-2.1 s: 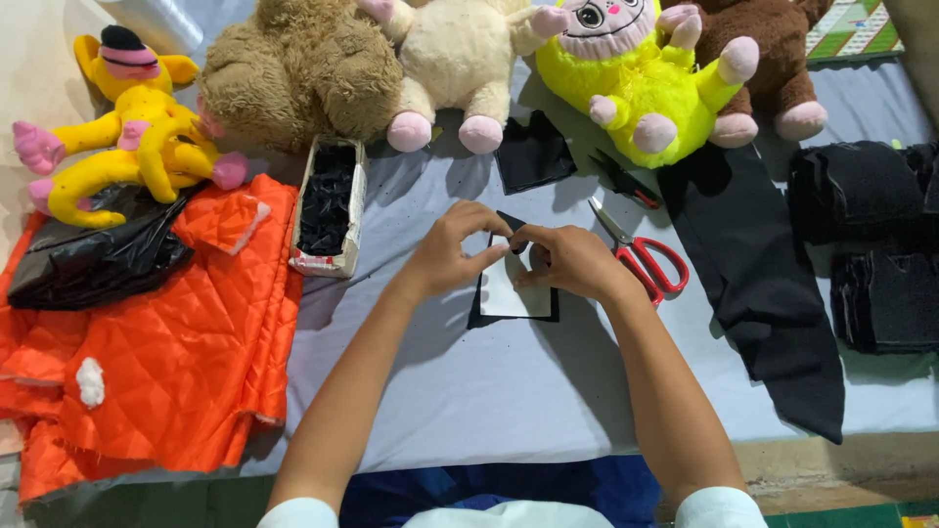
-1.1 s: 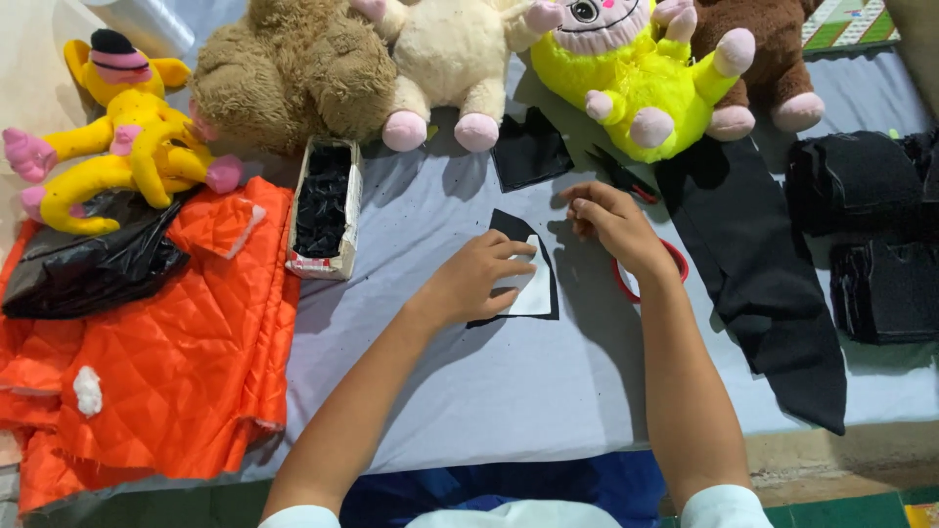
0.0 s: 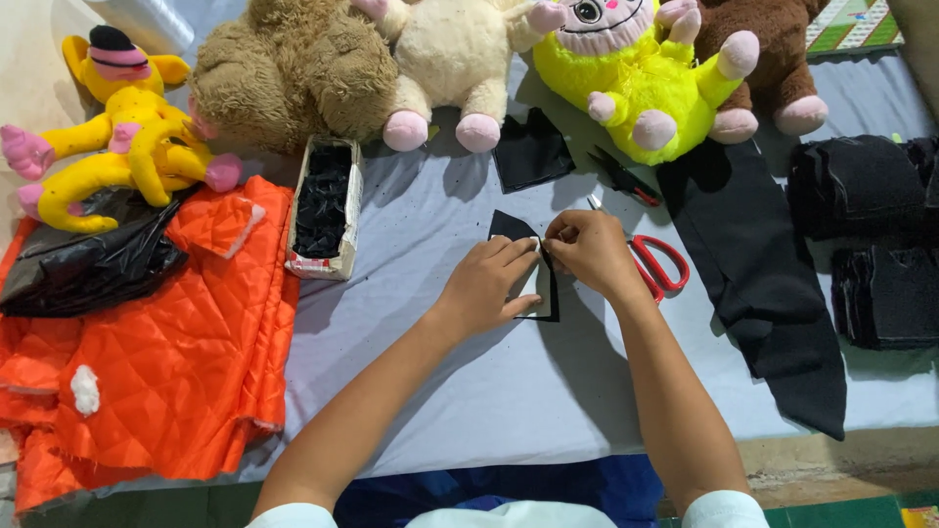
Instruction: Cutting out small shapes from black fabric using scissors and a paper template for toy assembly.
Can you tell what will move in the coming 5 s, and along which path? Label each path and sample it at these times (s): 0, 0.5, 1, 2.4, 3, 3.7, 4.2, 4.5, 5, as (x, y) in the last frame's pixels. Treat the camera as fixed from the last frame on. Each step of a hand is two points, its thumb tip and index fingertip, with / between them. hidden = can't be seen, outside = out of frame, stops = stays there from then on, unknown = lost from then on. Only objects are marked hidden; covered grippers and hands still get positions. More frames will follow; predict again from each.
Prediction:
small pale yellow chalk: (544, 243) (542, 248) (544, 226) (557, 276) (550, 294) (551, 299) (554, 306) (558, 325) (554, 317)
left hand: (540, 298)/(535, 260) (539, 298)/(535, 257) (537, 297)/(534, 260) (540, 299)/(537, 261) (536, 301)/(536, 264) (538, 299)/(536, 263) (538, 300)/(536, 264) (540, 300)/(537, 264) (488, 298)/(534, 269)
right hand: (549, 247)/(546, 239) (550, 249)/(548, 244) (552, 223)/(549, 218) (561, 278)/(558, 273) (556, 287)/(553, 284) (555, 298)/(555, 294) (558, 303)/(557, 301) (562, 329)/(558, 322) (566, 325)/(551, 313)

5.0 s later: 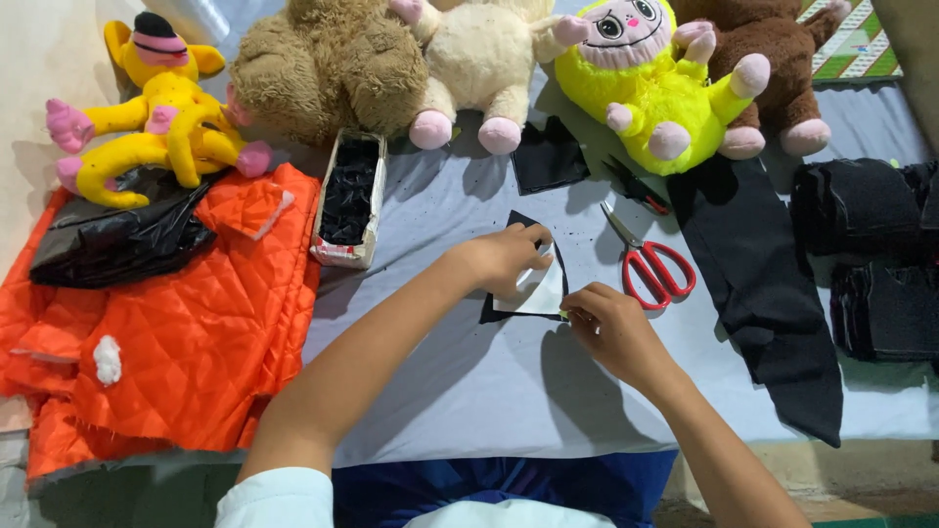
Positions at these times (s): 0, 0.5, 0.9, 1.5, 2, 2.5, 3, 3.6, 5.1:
small pale yellow chalk: (565, 312) (498, 307) (502, 309) (542, 310) (550, 310) (558, 311) (560, 310) (566, 313) (484, 303)
right hand: (576, 320)/(562, 308) (511, 313)/(504, 311) (515, 314)/(507, 313) (555, 318)/(545, 312) (561, 316)/(551, 309) (570, 319)/(562, 314) (570, 318)/(563, 313) (577, 321)/(570, 315) (487, 320)/(483, 316)

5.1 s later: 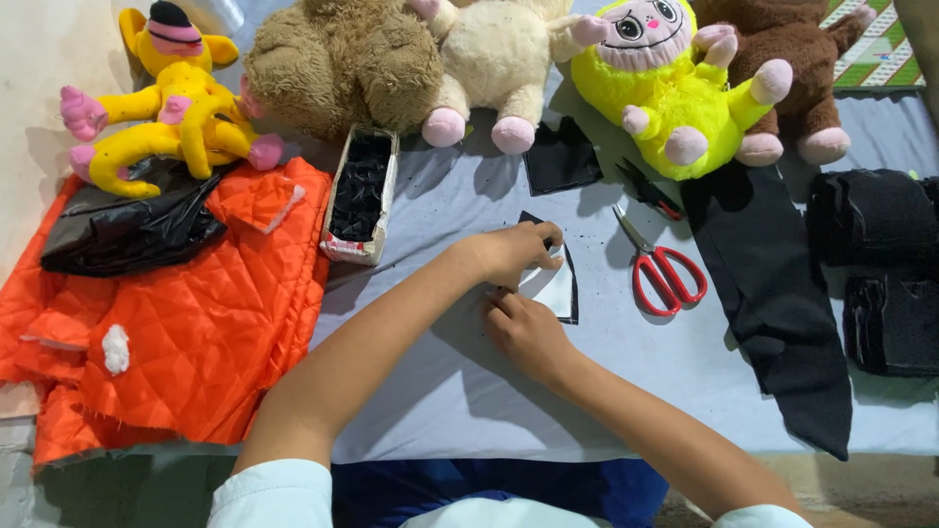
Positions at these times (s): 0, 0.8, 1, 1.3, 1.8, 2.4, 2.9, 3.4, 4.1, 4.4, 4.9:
small pale yellow chalk: (491, 304) hidden hidden hidden hidden hidden hidden hidden (561, 240) (540, 240) (532, 241)
left hand: (501, 295)/(549, 269) (527, 299)/(539, 279) (531, 310)/(539, 284) (535, 300)/(552, 272) (534, 299)/(557, 265) (548, 299)/(568, 272) (548, 299)/(568, 270) (544, 294)/(559, 268) (548, 298)/(554, 277) (540, 302)/(530, 311) (541, 302)/(547, 293)
right hand: (493, 320)/(490, 317) (567, 342)/(551, 320) (567, 345)/(560, 329) (573, 347)/(560, 326) (576, 347)/(558, 321) (572, 346)/(558, 324) (575, 347)/(561, 327) (575, 349)/(558, 323) (568, 239)/(563, 232) (547, 240)/(540, 235) (539, 242)/(535, 243)

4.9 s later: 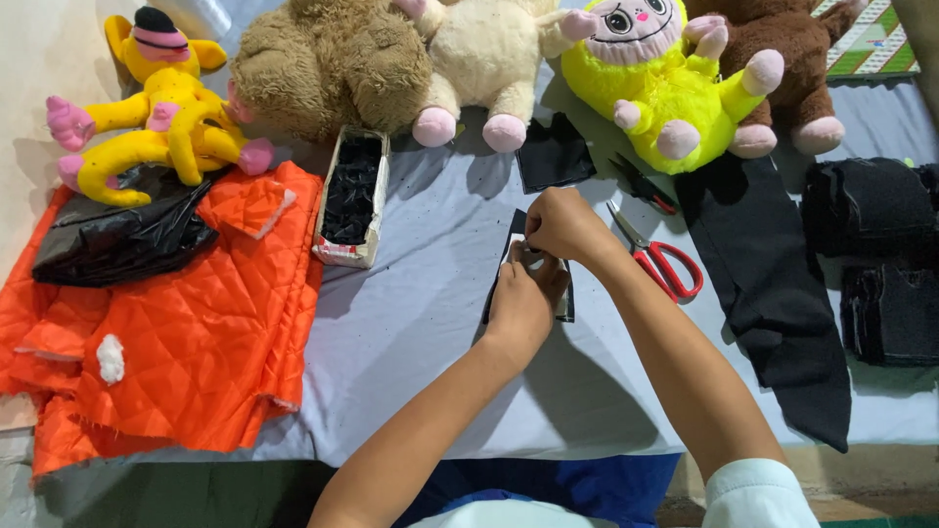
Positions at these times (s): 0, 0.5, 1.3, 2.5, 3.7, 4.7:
small pale yellow chalk: (527, 241) (524, 238) (519, 234) hidden hidden (556, 236)
left hand: (536, 302)/(543, 292) (527, 314)/(550, 287) (528, 311)/(526, 316) (531, 309)/(522, 309) (529, 313)/(524, 310) (539, 311)/(539, 306)
right hand: (533, 242)/(530, 242) (523, 220)/(519, 223) (528, 233)/(522, 233) (536, 244)/(532, 248) (552, 241)/(546, 250) (564, 234)/(558, 236)

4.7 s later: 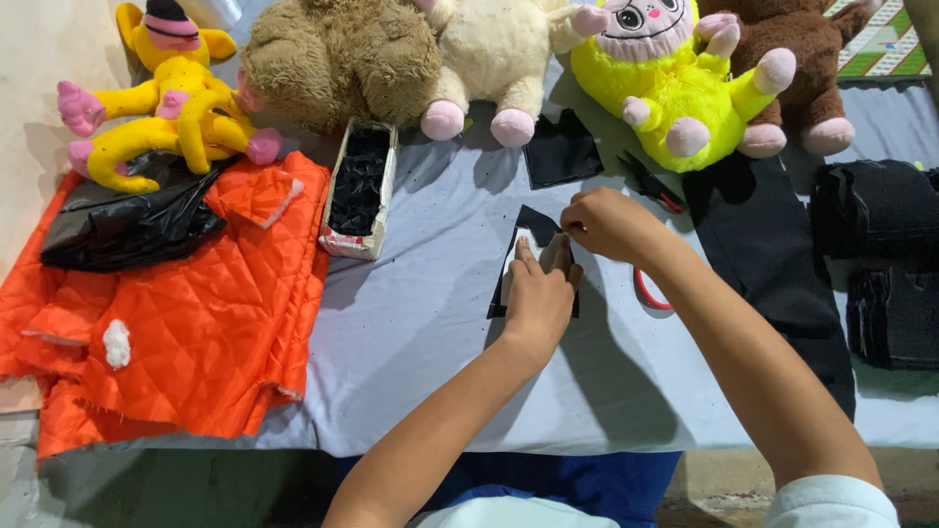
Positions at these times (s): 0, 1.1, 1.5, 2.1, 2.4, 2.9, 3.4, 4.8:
white paper template: (541, 257) (541, 257) (541, 257) (541, 257) (541, 257) (541, 257) (541, 257) (483, 236)
small pale yellow chalk: (563, 230) hidden hidden hidden hidden hidden hidden (579, 191)
left hand: (546, 304)/(545, 299) (538, 315)/(555, 279) (483, 307)/(497, 279) (487, 319)/(502, 289) (543, 326)/(559, 287) (544, 330)/(561, 287) (532, 318)/(552, 287) (494, 252)/(477, 233)
right hand: (572, 228)/(565, 231) (569, 253)/(540, 258) (569, 247)/(544, 265) (517, 274)/(510, 280) (510, 265)/(504, 272) (518, 237)/(519, 238) (522, 248)/(522, 249) (591, 196)/(585, 190)

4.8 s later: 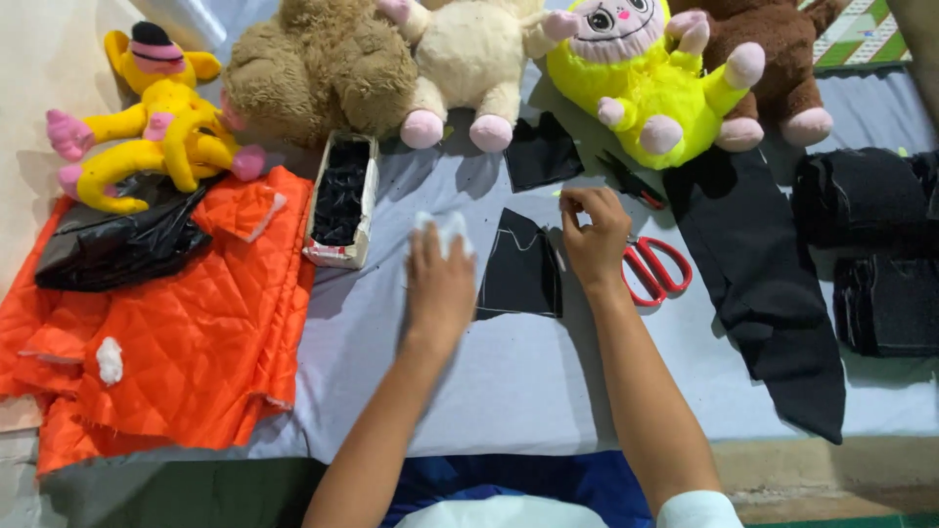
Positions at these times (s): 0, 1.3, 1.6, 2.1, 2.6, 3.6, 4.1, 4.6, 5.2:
white paper template: (439, 242) (418, 211) stops
tapered black fabric piece: (521, 273) (521, 273) (521, 263) (517, 240) (491, 195) (503, 202) (501, 192) (496, 194) (453, 166)
small pale yellow chalk: (558, 194) hidden (452, 207) (452, 207) hidden hidden hidden hidden hidden
black thread snips: (631, 180) (631, 180) (631, 180) (614, 183) (550, 203) (559, 201) (555, 201) (551, 201) (514, 224)
left hand: (474, 257)/(458, 239) (460, 210)/(464, 201) (519, 230)/(509, 211) (500, 206)/(505, 214) (459, 180)/(477, 180) (491, 206)/(499, 174) (494, 204)/(516, 188) (514, 218)/(515, 193) (476, 189)/(461, 154)
right hand: (568, 199)/(561, 193) (623, 181)/(620, 175) (632, 195)/(633, 186) (617, 195)/(624, 186) (561, 204)/(554, 204) (529, 222)/(536, 207) (523, 221)/(531, 206) (526, 216)/(533, 207) (527, 210)/(495, 227)

